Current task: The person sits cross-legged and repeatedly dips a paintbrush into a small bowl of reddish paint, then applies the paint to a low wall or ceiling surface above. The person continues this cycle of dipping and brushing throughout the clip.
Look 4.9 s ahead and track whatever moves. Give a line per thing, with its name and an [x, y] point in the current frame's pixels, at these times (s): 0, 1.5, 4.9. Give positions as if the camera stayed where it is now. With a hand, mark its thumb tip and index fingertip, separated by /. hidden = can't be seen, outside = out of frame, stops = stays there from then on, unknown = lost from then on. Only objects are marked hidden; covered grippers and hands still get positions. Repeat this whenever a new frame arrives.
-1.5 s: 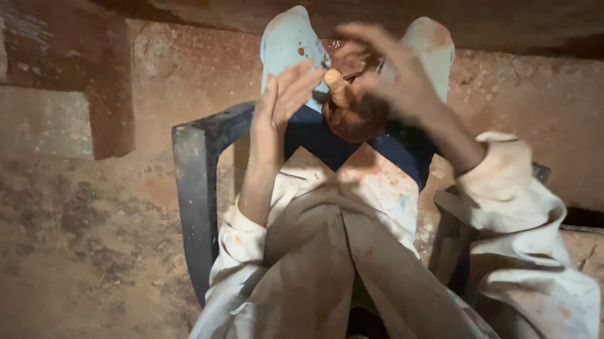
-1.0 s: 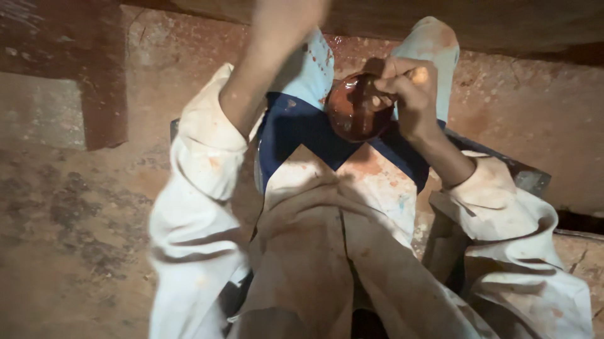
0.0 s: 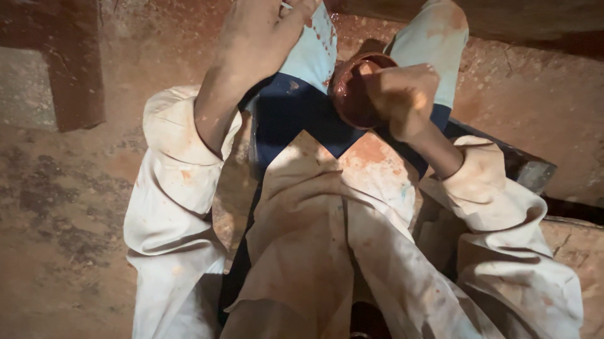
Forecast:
wide paintbrush with orange handle: [385, 94] [391, 84] [447, 89]
right hand: [403, 99]/[391, 109] [404, 70]/[403, 90] outside/[557, 63]

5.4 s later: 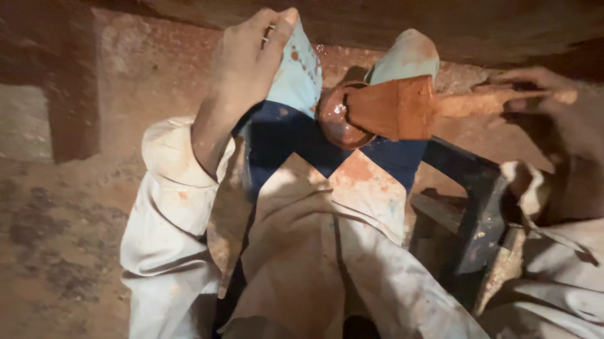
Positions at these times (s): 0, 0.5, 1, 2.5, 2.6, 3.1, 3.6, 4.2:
wide paintbrush with orange handle: [439, 106] [420, 129] [434, 162] outside outside outside outside [442, 16]
left hand: [287, 21]/[283, 34] outside/[306, 0] outside outside outside outside outside outside
right hand: [517, 102]/[505, 85] [429, 154]/[429, 120] [439, 183]/[465, 180] outside outside outside outside/[603, 31] [453, 40]/[428, 31]

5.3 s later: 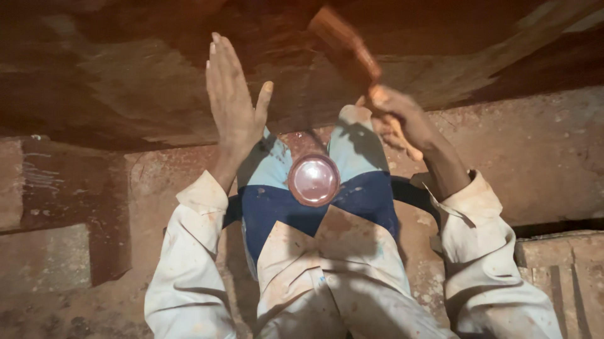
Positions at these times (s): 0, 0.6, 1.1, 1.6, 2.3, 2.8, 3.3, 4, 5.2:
wide paintbrush with orange handle: [374, 81] [366, 79] [273, 35] [252, 98] [185, 37] [293, 79] [328, 74] [371, 25] [341, 5]
left hand: [270, 79]/[220, 40] [247, 60]/[204, 19] [216, 57]/[169, 18] [199, 59]/[156, 19] [185, 64]/[115, 24] [189, 56]/[137, 23] [207, 56]/[153, 25] [199, 29]/outside [85, 15]/outside
right hand: [386, 92]/[369, 100] [365, 102]/[362, 102] [272, 91]/[277, 58] [245, 126]/[252, 105] [178, 95]/[206, 42] [293, 133]/[304, 93] [310, 125]/[325, 84] [321, 96]/[358, 44] [272, 57]/outside

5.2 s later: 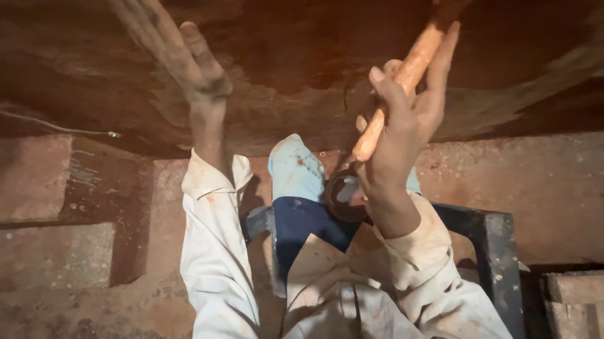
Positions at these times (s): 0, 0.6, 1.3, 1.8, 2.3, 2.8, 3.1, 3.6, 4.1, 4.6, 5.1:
wide paintbrush with orange handle: [432, 36] [514, 45] outside [584, 34] [418, 38] [420, 51] [439, 70] [400, 108] [541, 107] [454, 94] [365, 128]
left hand: [188, 30]/outside [213, 30]/outside outside outside [353, 12]/outside [321, 46]/outside [325, 72]/[289, 29] [319, 89]/[289, 53] [316, 90]/[287, 54] [325, 95]/[300, 60] [330, 102]/[308, 66]
right hand: [367, 74]/[443, 18] [449, 85]/[516, 36] [580, 72]/outside [563, 77]/[596, 1] [444, 119]/[434, 17] [405, 118]/[427, 51] [424, 129]/[442, 74] [400, 159]/[410, 104] [517, 104]/[512, 97] [437, 137]/[455, 99] [374, 162]/[374, 121]

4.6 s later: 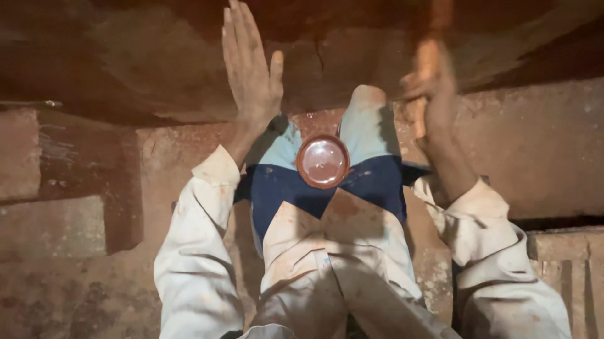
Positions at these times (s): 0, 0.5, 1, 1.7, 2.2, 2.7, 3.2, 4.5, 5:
wide paintbrush with orange handle: [430, 45] [333, 90] [385, 86] [352, 105] [338, 83] [351, 78] [317, 93] [387, 51] [390, 62]
left hand: [278, 55]/[243, 13] [287, 62]/[257, 20] [290, 65]/[261, 28] [273, 59]/[240, 21] [267, 55]/[233, 17] [265, 55]/[231, 16] [267, 54]/[230, 11] [272, 54]/[229, 12] [269, 55]/[226, 18]
right hand: [411, 98]/[433, 51] [343, 129]/[343, 82] [358, 115]/[385, 86] [359, 128]/[357, 102] [341, 107]/[342, 80] [354, 122]/[359, 77] [325, 106]/[323, 92] [383, 91]/[374, 77] [387, 94]/[378, 83]

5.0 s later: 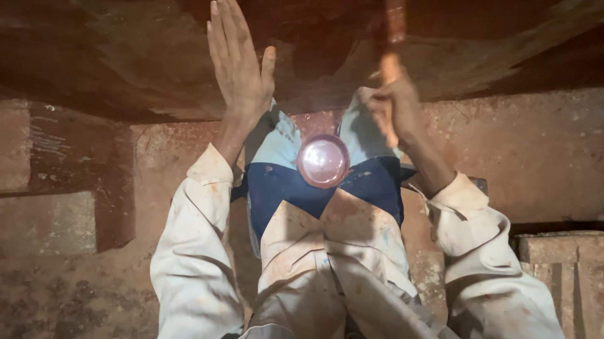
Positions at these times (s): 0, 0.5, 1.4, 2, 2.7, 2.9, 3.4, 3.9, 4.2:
wide paintbrush with orange handle: [391, 58] [497, 48] [468, 59] [440, 60] [384, 65] [463, 62] [348, 84] [443, 45] [357, 70]
left hand: [270, 47]/[229, 7] [295, 53]/[256, 8] [280, 44]/outside [280, 45]/[239, 3] [288, 51]/[251, 7] [279, 45]/[238, 6] [278, 45]/[235, 3] [279, 44]/[235, 3] [281, 49]/[237, 5]
right hand: [387, 91]/[379, 80] [471, 57]/[468, 49] [443, 69]/[437, 63] [417, 75]/[413, 69] [379, 91]/[372, 84] [439, 73]/[436, 72] [359, 110]/[355, 102] [418, 70]/[417, 63] [364, 98]/[354, 88]

